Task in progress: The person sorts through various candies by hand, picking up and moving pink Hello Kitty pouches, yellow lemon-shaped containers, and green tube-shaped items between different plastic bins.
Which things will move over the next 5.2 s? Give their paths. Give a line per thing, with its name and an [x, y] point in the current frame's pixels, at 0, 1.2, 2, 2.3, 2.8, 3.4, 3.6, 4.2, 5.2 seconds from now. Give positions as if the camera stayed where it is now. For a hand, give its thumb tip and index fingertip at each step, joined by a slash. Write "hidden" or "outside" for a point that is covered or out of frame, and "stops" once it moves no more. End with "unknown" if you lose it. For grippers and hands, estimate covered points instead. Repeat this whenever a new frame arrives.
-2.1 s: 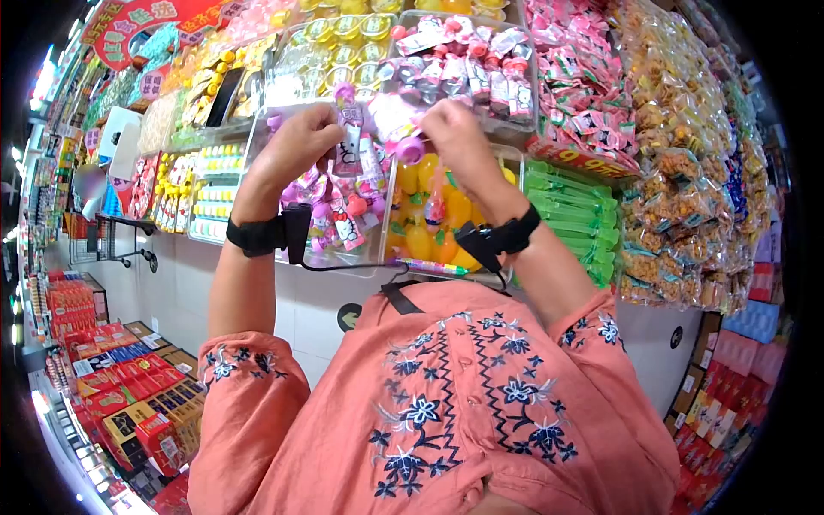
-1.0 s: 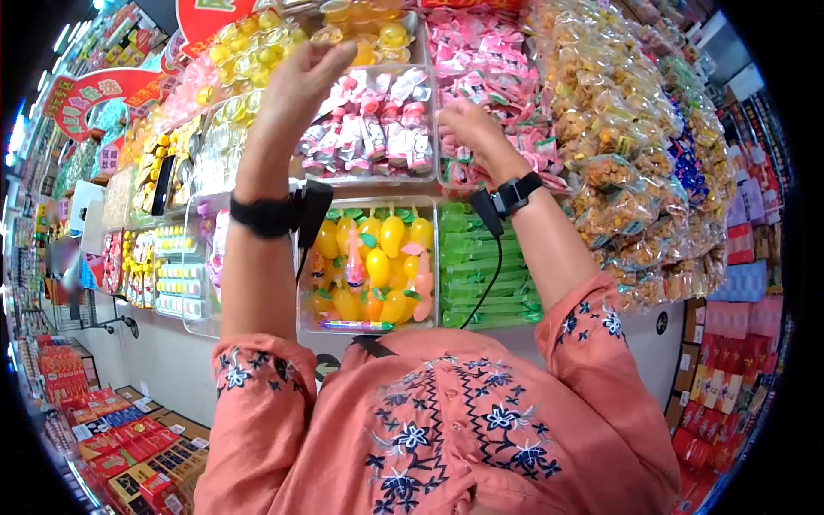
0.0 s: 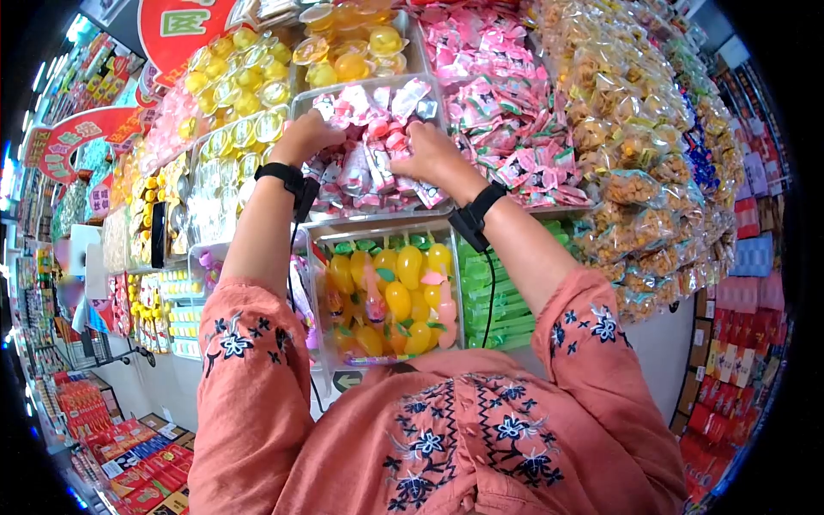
bunch of pink Hello Kitty pouches: [367, 144] [382, 149] [373, 162] [376, 162] [370, 162] [225, 331] [219, 365] [296, 336] [296, 336]
left hand: [346, 137]/[326, 130] [395, 113]/[375, 91] [354, 150]/[346, 130] [362, 145]/[356, 133] [363, 142]/[364, 128] [192, 320]/[183, 287] [188, 347]/[182, 321] [180, 299]/[164, 271] [324, 167]/[296, 183]
right hand: [395, 157]/[411, 136] [389, 128]/[391, 127] [383, 145]/[385, 146] [385, 145]/[388, 143] [373, 140]/[380, 129] [214, 319]/[230, 291] [206, 352]/[218, 325] [261, 268]/[265, 245] [387, 168]/[393, 165]

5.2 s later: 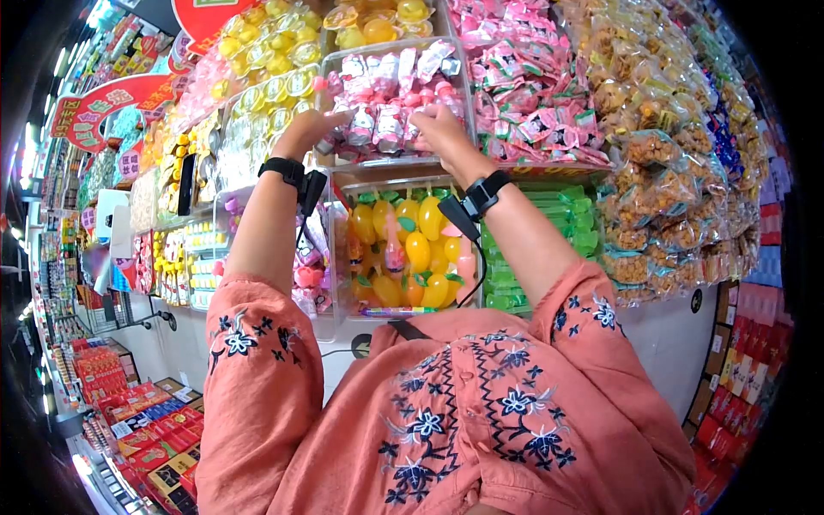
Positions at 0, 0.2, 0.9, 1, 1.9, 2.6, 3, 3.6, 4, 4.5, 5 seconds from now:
bunch of pink Hello Kitty pouches: [381, 127] [383, 129] [376, 132] [374, 133] [372, 127] [266, 176] [234, 243] [249, 250] [273, 248] stops
left hand: [350, 114]/[323, 131] [361, 114]/[336, 113] [364, 107]/[362, 116] [364, 107]/[365, 115] [355, 95]/[364, 102] [229, 183]/[246, 176] [196, 258]/[207, 244] [211, 260]/[214, 255] [213, 260]/[215, 246] [203, 205]/[201, 189] [361, 67]/[348, 76]
right hand: [409, 114]/[416, 115] [413, 110]/[416, 116] [393, 115]/[407, 123] [392, 111]/[404, 123] [392, 93]/[384, 111] [278, 179]/[282, 179] [238, 267]/[243, 243] [267, 293]/[288, 296] [292, 259]/[302, 267] [393, 156]/[391, 168] [524, 42]/[504, 55]

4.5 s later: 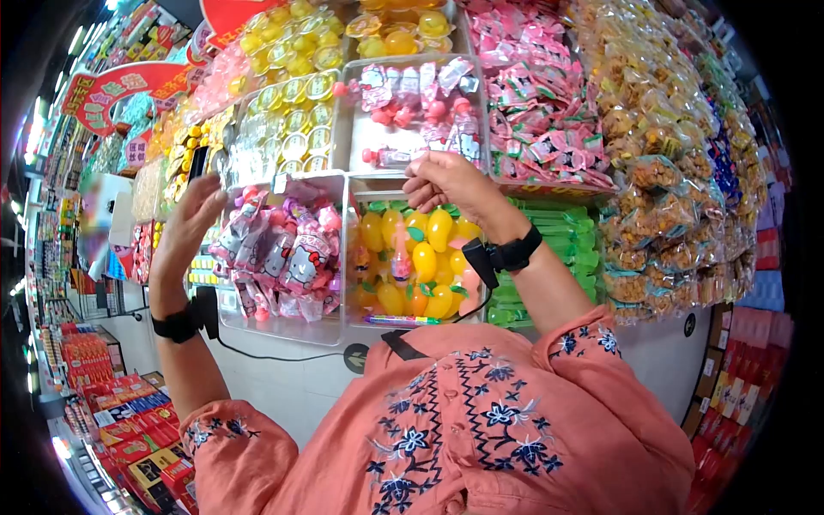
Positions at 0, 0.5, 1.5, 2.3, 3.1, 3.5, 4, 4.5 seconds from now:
bunch of pink Hello Kitty pouches: [407, 88] [407, 88] [404, 91] [409, 91] [372, 84] [276, 188] [280, 230] [264, 227]
left hand: [220, 194]/[218, 179] [390, 76]/[373, 84] [385, 83]/[394, 96] [394, 77]/[402, 89] [352, 74]/[368, 85] [245, 214]/[257, 207] [245, 248]/[245, 242] [197, 266]/[186, 248]
right hand: [415, 165]/[410, 177] [551, 67]/[529, 78] [415, 92]/[418, 108] [410, 91]/[405, 104] [377, 95]/[368, 110] [290, 232]/[292, 246] [300, 240]/[311, 265] [327, 214]/[347, 243]

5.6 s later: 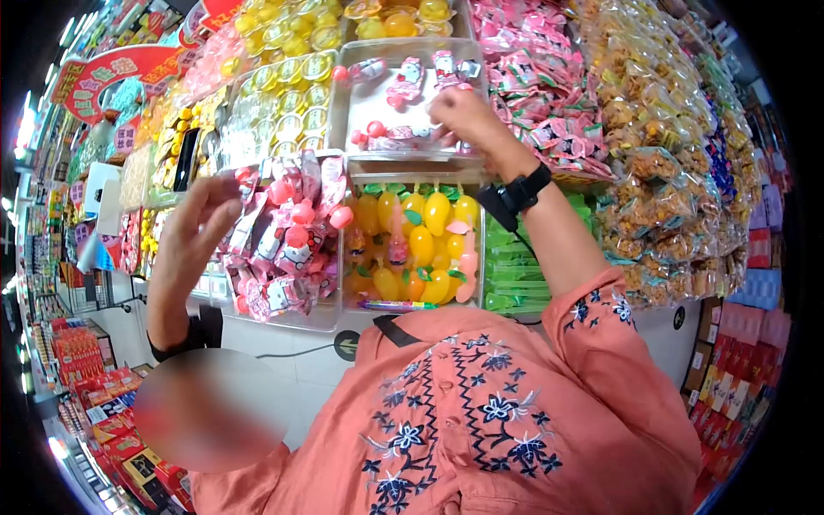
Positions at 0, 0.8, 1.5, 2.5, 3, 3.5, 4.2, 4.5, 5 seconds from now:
pink Hello Kitty pouch: [406, 134] [413, 131] [270, 134] [276, 304] [267, 287] hidden hidden hidden hidden
pink Hello Kitty pouch: [447, 134] [450, 128] [444, 129] [301, 274] [301, 288] stops
left hand: [235, 205]/[235, 188] [387, 138]/[387, 130] [237, 135]/[237, 129] [254, 291]/[262, 309] [298, 288]/[292, 276] [236, 255]/[241, 245] [296, 71]/[292, 72] [361, 65]/[351, 51] [378, 80]/[361, 78]
right hand: [426, 107]/[430, 112] [442, 107]/[460, 93] [444, 116]/[455, 93] [301, 281]/[301, 271] [345, 180]/[341, 182] [450, 77]/[460, 60] [449, 78]/[453, 77] [435, 81]/[449, 72] [438, 82]/[457, 67]

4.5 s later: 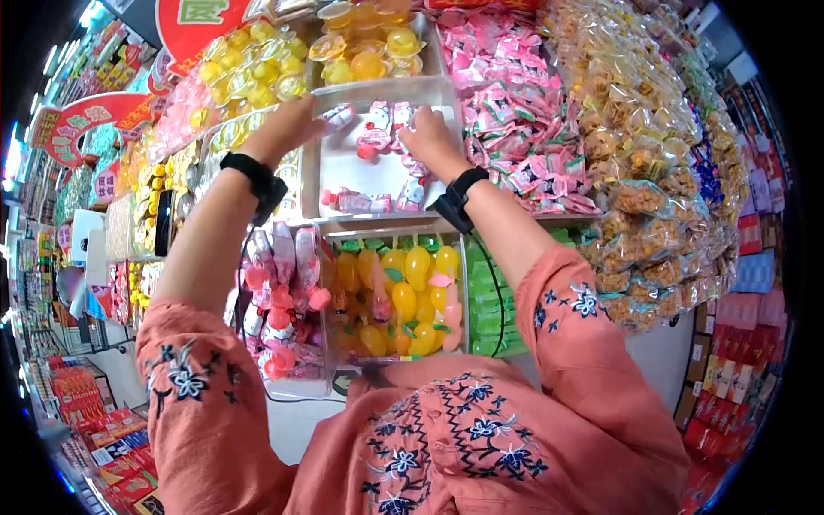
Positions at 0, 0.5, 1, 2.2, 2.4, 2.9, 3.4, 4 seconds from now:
bunch of pink Hello Kitty pouches: [389, 129] [385, 131] [375, 135] [377, 137] [378, 127] [370, 99] [210, 237] [233, 315]
left hand: [326, 123]/[315, 106] [348, 131]/[329, 128] [355, 119]/[351, 132] [376, 107]/[376, 133] [369, 94]/[376, 122] [347, 61]/[366, 82] [138, 255]/[187, 246] [216, 355]/[212, 328]
right hand: [406, 131]/[421, 118] [410, 130]/[429, 110] [404, 118]/[411, 125] [392, 124]/[391, 129] [393, 121]/[388, 121] [395, 82]/[393, 75] [224, 272]/[229, 213] [241, 333]/[244, 304]

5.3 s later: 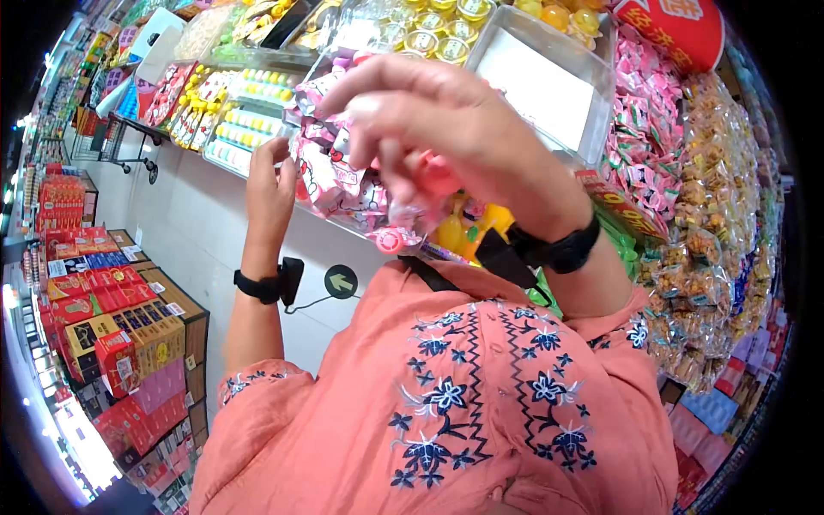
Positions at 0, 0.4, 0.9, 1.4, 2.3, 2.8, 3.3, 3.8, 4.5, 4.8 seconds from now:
pink Hello Kitty pouch: hidden hidden [503, 102] [518, 90] [579, 212] [589, 245] [576, 242] [575, 255] [583, 266] [581, 270]
left hand: [289, 159]/[285, 141] [302, 172]/[297, 156] [297, 159]/[293, 144] [287, 157]/[285, 144] [561, 241]/[552, 202] [586, 271]/[577, 245] [558, 252]/[556, 241] [559, 261]/[554, 244] [570, 245]/[569, 238] [570, 246]/[568, 242]
right hand: [363, 109]/[337, 116] [412, 89]/[391, 85] [494, 97]/[504, 89] [508, 85]/[512, 79] [607, 203]/[593, 198] [617, 244]/[605, 247] [603, 248]/[593, 254] [607, 245]/[596, 236] [607, 259]/[600, 244] [607, 262]/[602, 242]

